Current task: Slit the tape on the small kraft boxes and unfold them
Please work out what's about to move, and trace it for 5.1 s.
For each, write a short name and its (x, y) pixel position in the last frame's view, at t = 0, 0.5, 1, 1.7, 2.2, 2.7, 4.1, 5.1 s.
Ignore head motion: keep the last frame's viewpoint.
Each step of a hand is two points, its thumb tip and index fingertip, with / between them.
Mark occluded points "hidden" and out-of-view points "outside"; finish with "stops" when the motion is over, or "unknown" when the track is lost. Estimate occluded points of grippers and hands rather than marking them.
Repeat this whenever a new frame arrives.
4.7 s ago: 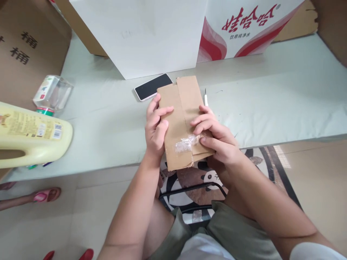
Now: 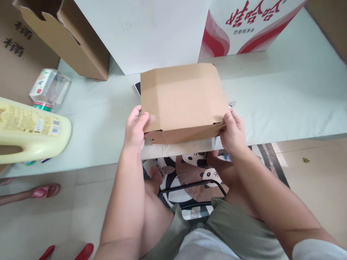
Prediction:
small kraft box: (183, 103) (173, 123) (159, 108) (168, 102) (290, 72) outside hidden hidden
small kraft box: (69, 40) (69, 40) (69, 40) (69, 40) (69, 40) (69, 40) (43, 41) (152, 126)
right hand: (221, 114)/(218, 113) (227, 114)/(223, 121) (219, 115)/(217, 109) (217, 120)/(210, 120) (287, 121)/(297, 133) (327, 65)/(343, 58) (59, 51)/(57, 53) (213, 125)/(208, 115)

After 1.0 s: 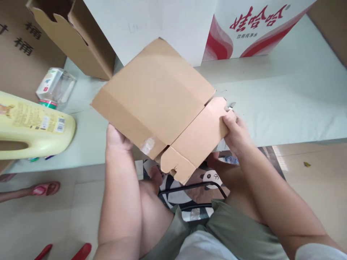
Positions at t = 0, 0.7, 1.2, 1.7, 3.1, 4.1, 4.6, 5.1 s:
small kraft box: (163, 108) (172, 102) (293, 76) outside hidden hidden hidden hidden
small kraft box: (77, 40) (77, 40) (77, 40) (77, 40) (53, 41) (158, 125) (165, 119) (169, 119)
left hand: (124, 106)/(129, 107) (135, 108)/(132, 106) (124, 105)/(135, 107) (139, 106)/(150, 110) (69, 129)/(78, 132) (107, 121)/(112, 121) (130, 138)/(140, 131) (136, 126)/(143, 122)
right hand: (222, 116)/(220, 110) (221, 121)/(213, 121) (290, 124)/(300, 135) (330, 69)/(345, 63) (68, 51)/(66, 52) (217, 125)/(212, 115) (204, 146)/(214, 115) (212, 127)/(220, 107)

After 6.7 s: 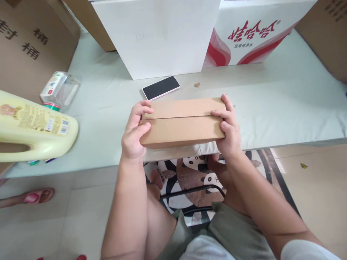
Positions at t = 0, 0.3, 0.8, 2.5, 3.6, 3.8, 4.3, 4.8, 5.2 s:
small kraft box: (183, 123) (184, 123) (185, 122) (197, 110) (188, 116) (188, 116) (188, 116) (186, 116) (183, 116)
left hand: (150, 126)/(151, 115) (152, 129)/(155, 123) (153, 120)/(157, 117) (183, 132)/(182, 131) (189, 126)/(188, 109) (187, 126)/(187, 109) (179, 120)/(188, 108) (179, 122)/(186, 109) (175, 123)/(184, 110)
right hand: (220, 124)/(209, 116) (223, 124)/(209, 113) (221, 127)/(215, 106) (219, 128)/(206, 120) (199, 142)/(200, 131) (199, 142)/(199, 132) (200, 139)/(200, 132) (200, 142)/(198, 134) (199, 140)/(197, 134)

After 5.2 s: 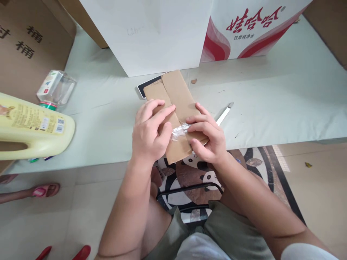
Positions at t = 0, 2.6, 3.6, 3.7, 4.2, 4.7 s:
small kraft box: (173, 116) (176, 116) (180, 116) (179, 115) (175, 117) (161, 112)
white utility knife: (224, 114) (224, 149) (229, 149) (234, 155) (226, 126) (207, 110)
left hand: (166, 123)/(176, 109) (164, 124)/(175, 110) (166, 125)/(175, 110) (166, 124)/(174, 109) (159, 127)/(166, 108) (141, 123)/(142, 106)
right hand: (190, 140)/(187, 135) (227, 150)/(221, 151) (224, 149)/(217, 151) (229, 153)/(222, 156) (219, 133)/(219, 124) (200, 129)/(201, 120)

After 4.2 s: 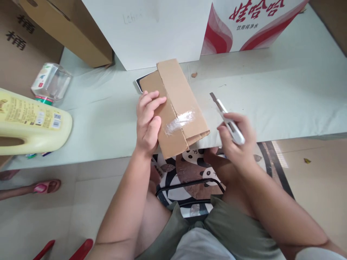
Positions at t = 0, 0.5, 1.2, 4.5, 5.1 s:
small kraft box: (175, 110) (161, 104) (171, 106) (166, 113) (198, 91)
white utility knife: (228, 119) (207, 105) hidden hidden hidden
left hand: (158, 120)/(166, 100) (140, 116)/(140, 99) (132, 116)/(133, 104) (121, 112)/(123, 109) (118, 108)/(130, 105)
right hand: (220, 127)/(220, 118) (200, 124)/(202, 115) (199, 133)/(206, 106) (236, 106)/(212, 117) (238, 116)/(235, 117)

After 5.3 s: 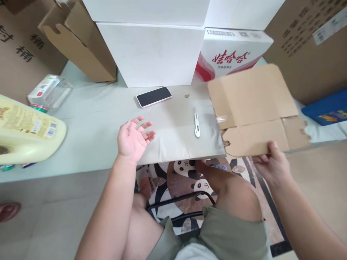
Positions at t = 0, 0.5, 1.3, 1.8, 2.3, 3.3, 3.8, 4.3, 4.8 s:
small kraft box: (256, 112) (292, 65) hidden hidden hidden hidden hidden hidden hidden
small kraft box: (81, 43) (81, 43) (81, 43) (87, 54) (108, 88) (168, 122) (170, 124) (172, 128) (172, 130)
left hand: (130, 120)/(141, 119) (139, 117)/(149, 119) (87, 127)/(107, 126) (68, 126)/(90, 127) (58, 132)/(71, 131) (122, 125)/(134, 125) (134, 130)/(137, 136) (141, 137)/(131, 109) (139, 134)/(145, 125)
right hand: (264, 139)/(268, 149) (287, 100)/(300, 94) (159, 93)/(157, 90) (82, 62)/(85, 62) (123, 90)/(127, 98) (196, 134)/(203, 113) (202, 127)/(197, 130) (199, 130)/(214, 101) (201, 131)/(196, 121)

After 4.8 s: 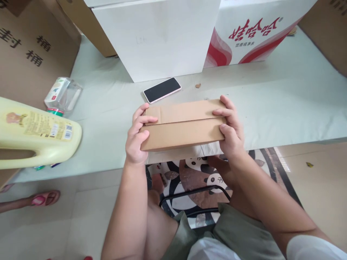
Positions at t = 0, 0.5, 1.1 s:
small kraft box: (183, 126) (194, 124) (197, 123)
left hand: (149, 134)/(154, 123) (149, 139)/(148, 114) (149, 135)/(156, 127)
right hand: (219, 127)/(212, 115) (221, 125)/(207, 115) (216, 123)/(203, 114)

